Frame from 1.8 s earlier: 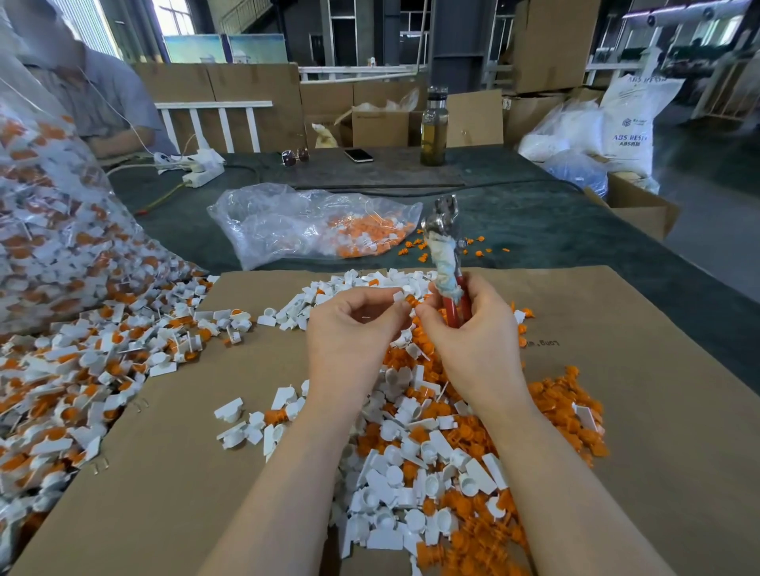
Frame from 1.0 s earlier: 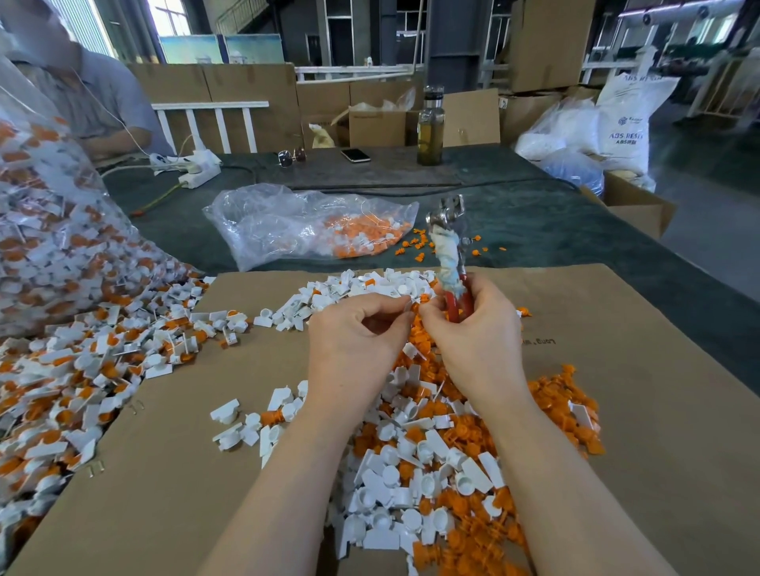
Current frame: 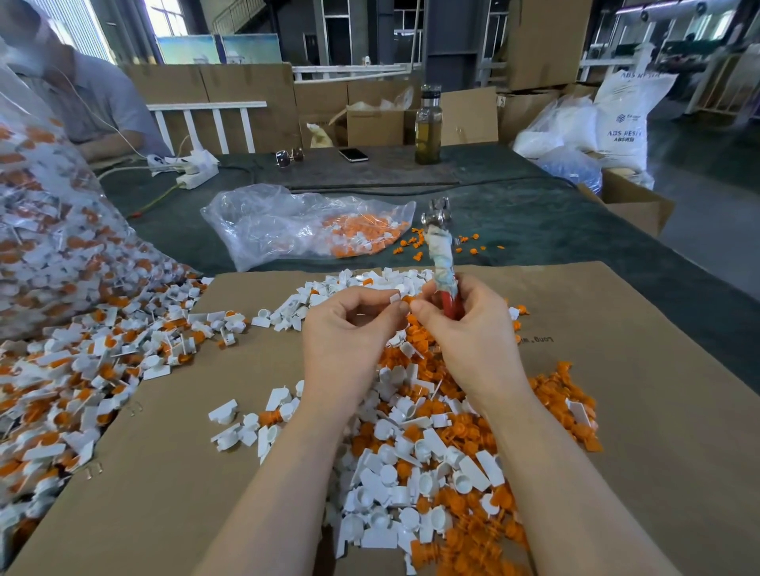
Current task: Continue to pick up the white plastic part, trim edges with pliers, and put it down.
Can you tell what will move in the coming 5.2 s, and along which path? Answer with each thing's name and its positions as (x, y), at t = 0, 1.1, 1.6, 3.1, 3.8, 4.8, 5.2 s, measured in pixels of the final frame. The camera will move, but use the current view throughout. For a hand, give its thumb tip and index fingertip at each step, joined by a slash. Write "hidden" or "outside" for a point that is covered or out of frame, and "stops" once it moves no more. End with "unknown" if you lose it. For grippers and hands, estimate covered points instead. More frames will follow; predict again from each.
red-handled pliers wrapped in tape: (442, 255) (429, 258) (437, 260) (403, 309) (439, 310) (416, 331) (440, 299)
small white plastic part: (395, 298) (392, 298) (376, 291) (307, 287) hidden hidden hidden
left hand: (408, 304)/(401, 294) (399, 303)/(395, 299) (380, 292)/(378, 289) (308, 289)/(311, 290) (180, 341)/(186, 328) (367, 340)/(362, 336) (360, 331)/(366, 337)
right hand: (413, 296)/(423, 287) (409, 302)/(419, 280) (416, 305)/(419, 296) (408, 344)/(411, 343) (448, 341)/(459, 342) (430, 353)/(443, 354) (448, 324)/(457, 326)

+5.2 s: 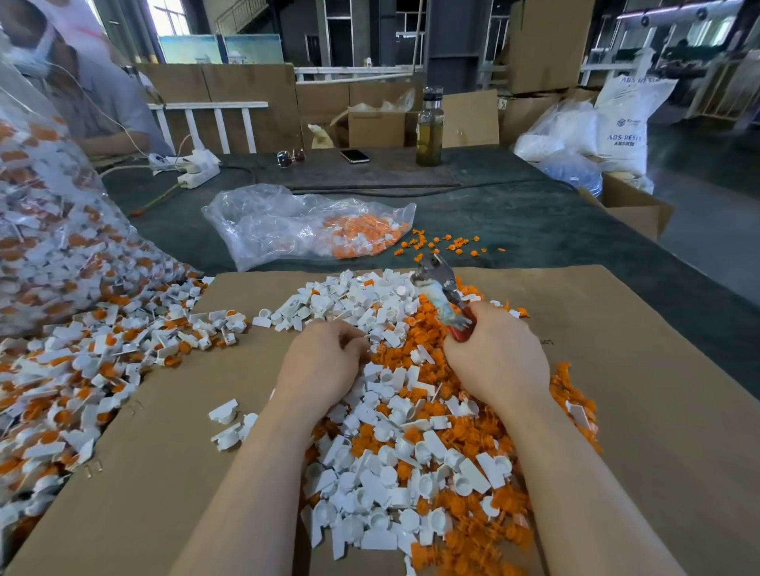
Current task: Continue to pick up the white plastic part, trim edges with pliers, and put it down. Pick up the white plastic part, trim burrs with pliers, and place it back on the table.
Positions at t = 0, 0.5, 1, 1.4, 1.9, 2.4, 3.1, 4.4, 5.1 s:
red-handled pliers wrapped in tape: (442, 300) (426, 324) (440, 297) (448, 275) (451, 269) (451, 263) (448, 263) (433, 270) (431, 271)
small white plastic part: hidden (357, 310) (359, 312) (351, 302) hidden hidden (384, 302) (402, 300) (404, 303)
left hand: (361, 331)/(367, 338) (347, 297)/(353, 300) (345, 304)/(363, 297) (357, 298)/(366, 294) (350, 294)/(380, 292) (356, 302)/(366, 307) (384, 301)/(390, 287) (409, 309)/(403, 304) (411, 311)/(408, 304)
right hand: (450, 326)/(458, 328) (432, 348)/(448, 350) (441, 322)/(452, 331) (436, 301)/(445, 322) (435, 298)/(442, 306) (430, 295)/(436, 305) (426, 296)/(432, 298) (414, 307)/(426, 305) (413, 309)/(427, 312)

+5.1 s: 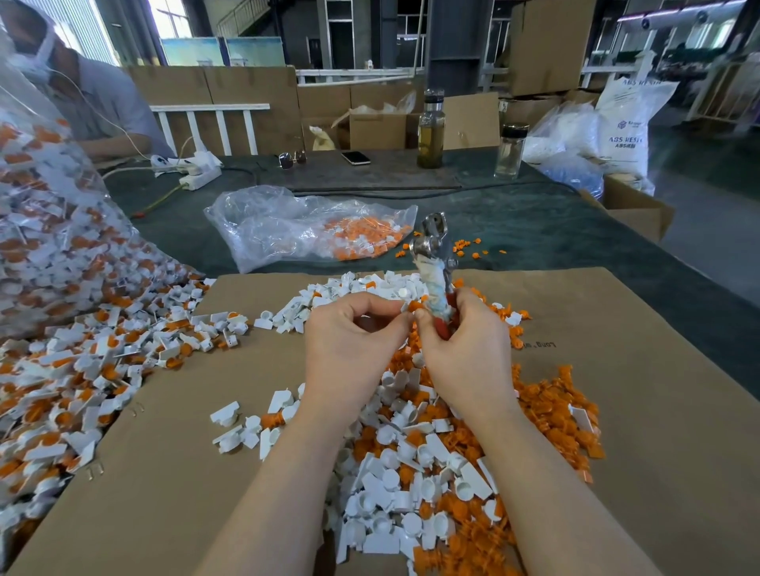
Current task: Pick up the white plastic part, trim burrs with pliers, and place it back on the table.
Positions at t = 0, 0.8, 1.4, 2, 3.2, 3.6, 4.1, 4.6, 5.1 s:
red-handled pliers wrapped in tape: (433, 273) (420, 291) (404, 314) (399, 314) (428, 329) (432, 316) (435, 296) (440, 276) (440, 269)
small white plastic part: (406, 305) (371, 292) (359, 284) (350, 281) hidden hidden hidden hidden hidden
left hand: (413, 314)/(411, 306) (377, 295)/(374, 296) (363, 292)/(363, 290) (350, 291)/(351, 291) (361, 338)/(374, 307) (341, 344)/(347, 330) (362, 337)/(359, 326) (406, 327)/(392, 304) (399, 313)/(384, 322)
right hand: (415, 311)/(430, 315) (413, 328)/(412, 323) (409, 357)/(400, 347) (410, 348)/(408, 347) (444, 356)/(458, 356) (435, 338)/(454, 330) (432, 321)/(442, 302) (421, 308)/(430, 298) (416, 307)/(424, 294)

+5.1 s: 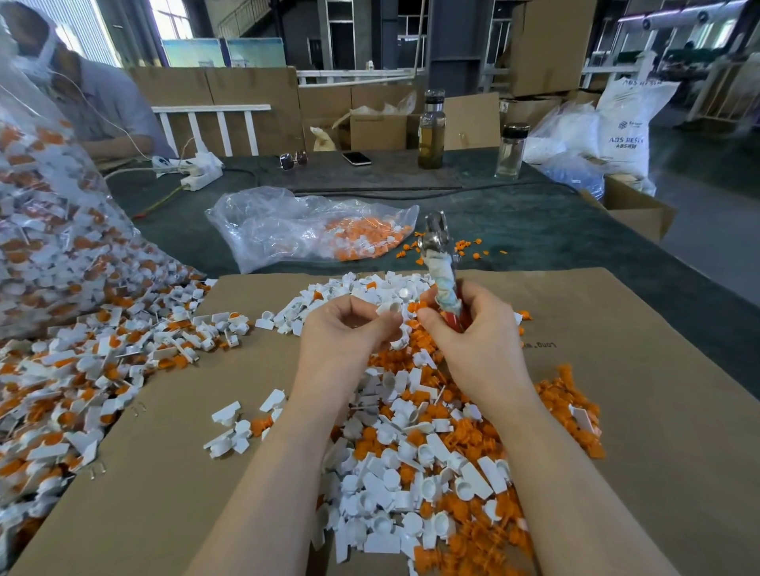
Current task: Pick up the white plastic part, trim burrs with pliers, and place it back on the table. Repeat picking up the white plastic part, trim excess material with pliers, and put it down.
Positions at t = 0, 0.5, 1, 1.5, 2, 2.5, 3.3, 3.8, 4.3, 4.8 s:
red-handled pliers wrapped in tape: (441, 270) (433, 273) (426, 278) (427, 277) (429, 275) (407, 315) (401, 318) (438, 303) (441, 313) (427, 328)
small white plastic part: (389, 309) (401, 305) (407, 308) (395, 305) (397, 306) (359, 288) (356, 289) (237, 316) hidden hidden
left hand: (399, 313)/(384, 322) (409, 315)/(402, 308) (414, 317)/(414, 307) (401, 304)/(396, 304) (405, 308)/(398, 304) (368, 293)/(361, 288) (365, 296)/(360, 290) (238, 321)/(243, 311) (213, 311)/(215, 302) (361, 342)/(354, 329)
right hand: (417, 307)/(425, 295) (415, 311)/(427, 295) (415, 314)/(422, 304) (412, 311)/(414, 295) (412, 306)/(416, 302) (403, 358)/(401, 328) (415, 356)/(402, 356) (437, 327)/(449, 331) (449, 336)/(456, 329) (435, 350)/(445, 330)

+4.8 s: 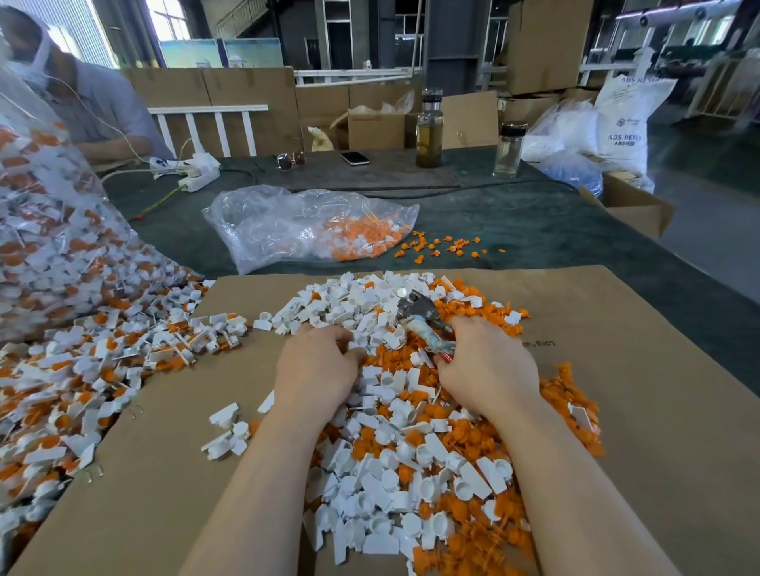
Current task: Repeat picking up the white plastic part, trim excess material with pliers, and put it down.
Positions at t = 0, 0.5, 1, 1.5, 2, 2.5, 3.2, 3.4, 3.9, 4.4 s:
red-handled pliers wrapped in tape: (425, 328) (423, 327) (423, 326) (429, 318) (450, 264) (449, 264) (453, 267) (455, 266) (441, 270) (426, 274)
small white plastic part: hidden hidden (360, 314) (372, 318) (400, 314) (396, 306) (401, 299) (403, 297) (403, 299) (392, 299)
left hand: (360, 342)/(352, 329) (360, 327)/(355, 322) (368, 316)/(365, 308) (377, 324)/(370, 319) (411, 323)/(409, 324) (399, 314)/(395, 315) (408, 311)/(403, 310) (410, 311)/(407, 308) (409, 310)/(406, 310) (395, 299)/(388, 307)
right hand: (434, 349)/(444, 329) (431, 350)/(440, 335) (433, 350)/(444, 339) (439, 342)/(449, 333) (411, 304)/(422, 288) (415, 301)/(426, 279) (419, 297)/(436, 283) (422, 297)/(438, 288) (413, 299)/(430, 284) (413, 313)/(416, 288)

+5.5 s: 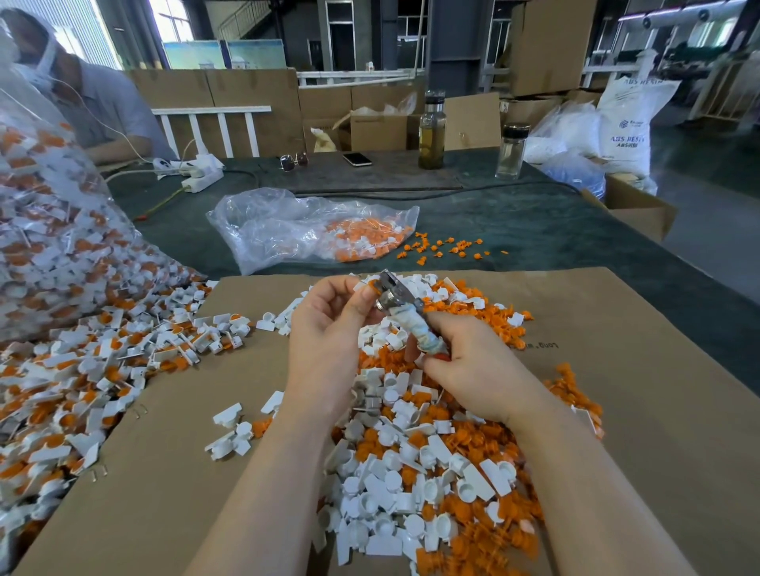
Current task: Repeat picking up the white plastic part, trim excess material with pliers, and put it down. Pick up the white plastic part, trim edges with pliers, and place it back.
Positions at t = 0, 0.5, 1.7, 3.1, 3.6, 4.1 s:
red-handled pliers wrapped in tape: (407, 316) (418, 312) (401, 312) (458, 301) (461, 305) (444, 315)
small white plastic part: (363, 285) (247, 316) hidden hidden hidden hidden
left hand: (369, 288)/(372, 293) (250, 319)/(257, 313) (423, 344)/(413, 310) (481, 437)/(466, 375) (456, 382)/(413, 302) (433, 397)/(387, 309)
right hand: (418, 355)/(408, 350) (422, 345)/(424, 337) (406, 353)/(415, 327) (474, 338)/(484, 331) (470, 348)/(481, 336) (456, 346)/(466, 344)

